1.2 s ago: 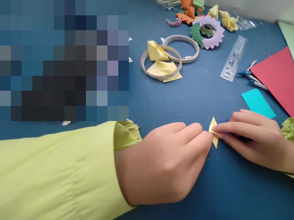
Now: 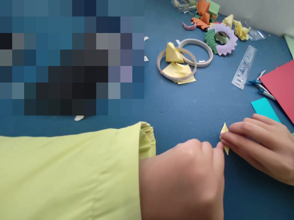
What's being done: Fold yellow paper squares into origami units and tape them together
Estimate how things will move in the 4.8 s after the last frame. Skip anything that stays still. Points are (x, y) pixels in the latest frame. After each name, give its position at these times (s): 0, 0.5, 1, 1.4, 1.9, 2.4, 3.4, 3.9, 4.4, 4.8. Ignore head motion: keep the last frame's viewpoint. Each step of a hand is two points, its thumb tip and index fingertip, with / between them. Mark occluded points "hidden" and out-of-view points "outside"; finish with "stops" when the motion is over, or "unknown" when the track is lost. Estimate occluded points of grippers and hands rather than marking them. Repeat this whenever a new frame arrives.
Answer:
folded yellow origami unit: (225, 137) (225, 137) (225, 134) (226, 137) (224, 137) (225, 137) (224, 134) (225, 137) (230, 141) (224, 142)
left hand: (216, 174)/(213, 167) (218, 178)/(218, 163) (217, 178)/(215, 170) (214, 171)/(212, 168) (214, 168)/(219, 154) (212, 154)/(218, 148) (212, 159)/(220, 150) (213, 171)/(226, 157) (217, 152)/(212, 149) (219, 166)/(223, 149)
right hand: (231, 144)/(227, 140) (226, 144)/(224, 137) (229, 145)/(225, 143) (240, 144)/(233, 135) (234, 142)/(231, 141) (237, 140)/(232, 141) (232, 141)/(231, 142) (236, 141)/(221, 134) (229, 161)/(237, 142) (234, 140)/(230, 140)

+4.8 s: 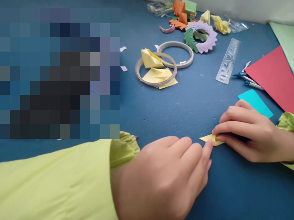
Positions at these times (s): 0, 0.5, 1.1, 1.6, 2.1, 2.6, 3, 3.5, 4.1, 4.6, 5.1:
folded yellow origami unit: (212, 140) (213, 147) (211, 141) (210, 141) (210, 140) (209, 138) (210, 141) (210, 141) (210, 141) (216, 145) (219, 146)
left hand: (207, 165)/(212, 148) (205, 153)/(203, 153) (201, 148)/(200, 152) (200, 174)/(207, 156) (205, 176)/(199, 178) (202, 177)/(214, 157) (207, 183)/(208, 178) (199, 174)/(209, 159) (193, 146)/(199, 154) (198, 137)/(213, 130) (212, 155)/(216, 156)
right hand: (221, 137)/(217, 137) (222, 146)/(219, 148) (218, 143)/(214, 143) (216, 144)/(215, 144) (215, 143)/(216, 146) (216, 143)/(216, 145) (216, 143)/(215, 145) (217, 145)/(216, 146) (219, 144)/(214, 144) (222, 142)/(219, 146) (230, 159)/(225, 152)

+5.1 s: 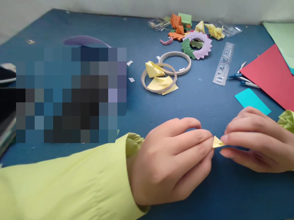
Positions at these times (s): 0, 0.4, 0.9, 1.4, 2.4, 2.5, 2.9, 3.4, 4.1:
folded yellow origami unit: (217, 142) (218, 145) (220, 138) (219, 135) (217, 139) (217, 141) (217, 135) (216, 136) (215, 136)
left hand: (211, 150)/(215, 151) (215, 156)/(212, 152) (214, 142)/(220, 160) (211, 142)/(217, 155) (205, 147)/(210, 153) (207, 148)/(211, 156) (208, 141)/(206, 161) (208, 142)/(207, 154) (208, 141)/(204, 149)
right hand: (227, 153)/(223, 147) (230, 158)/(219, 155) (227, 163)/(217, 156) (230, 142)/(215, 133) (218, 142)/(217, 142) (219, 143)/(220, 144) (217, 135)/(211, 127) (218, 137)/(219, 139) (218, 135)/(212, 133)

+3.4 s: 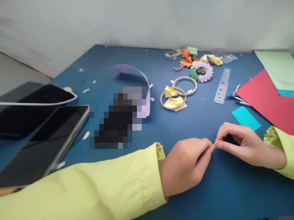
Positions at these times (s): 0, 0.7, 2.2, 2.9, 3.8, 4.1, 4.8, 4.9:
small yellow paper square: hidden hidden (181, 106) (181, 106) (179, 105) (198, 121) (210, 136) (210, 135)
right hand: (217, 144)/(218, 146) (217, 143)/(213, 141) (220, 136)/(210, 137) (220, 136)/(211, 138) (220, 137)/(211, 139) (222, 148)/(210, 145) (217, 157)/(209, 142) (217, 155)/(209, 140)

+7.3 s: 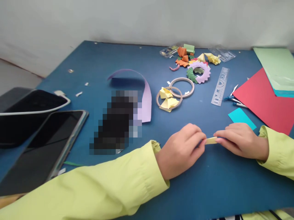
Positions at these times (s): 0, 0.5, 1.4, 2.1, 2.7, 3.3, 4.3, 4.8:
small yellow paper square: (211, 141) (210, 136) (209, 131) (209, 132) (206, 130) (211, 134) (211, 138) (213, 134)
left hand: (204, 139)/(205, 142) (203, 133)/(202, 139) (206, 155)/(211, 135) (204, 146)/(212, 130) (202, 134)/(204, 132) (209, 132)/(210, 134) (214, 135)/(214, 137) (214, 136)/(212, 136)
right hand: (217, 141)/(215, 138) (217, 142)/(219, 143) (216, 140)/(225, 144) (216, 138)/(210, 129) (214, 135)/(210, 129) (220, 141)/(213, 140) (218, 139)/(216, 138) (216, 136)/(214, 137)

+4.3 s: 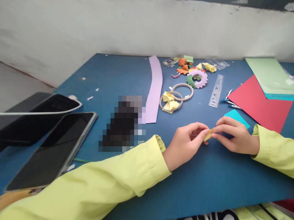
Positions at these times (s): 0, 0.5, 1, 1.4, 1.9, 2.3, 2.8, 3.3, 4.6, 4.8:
small yellow paper square: (209, 135) (210, 131) (212, 133) (212, 134) (205, 135) (203, 136) (202, 136) (202, 136) (208, 133) (207, 133)
left hand: (211, 131)/(211, 134) (211, 132)/(209, 134) (211, 136)/(211, 138) (210, 136)/(211, 137) (205, 135)/(205, 142) (200, 136)/(198, 135) (198, 142)/(201, 136) (194, 144)/(201, 135) (204, 138)/(207, 132) (204, 137)/(208, 131)
right hand: (214, 135)/(213, 135) (213, 133)/(211, 134) (213, 132)/(213, 138) (213, 133)/(214, 138) (213, 145)/(207, 139) (212, 145)/(205, 137) (213, 145)/(204, 138) (212, 143)/(204, 135) (211, 140)/(212, 139) (214, 138)/(214, 139)

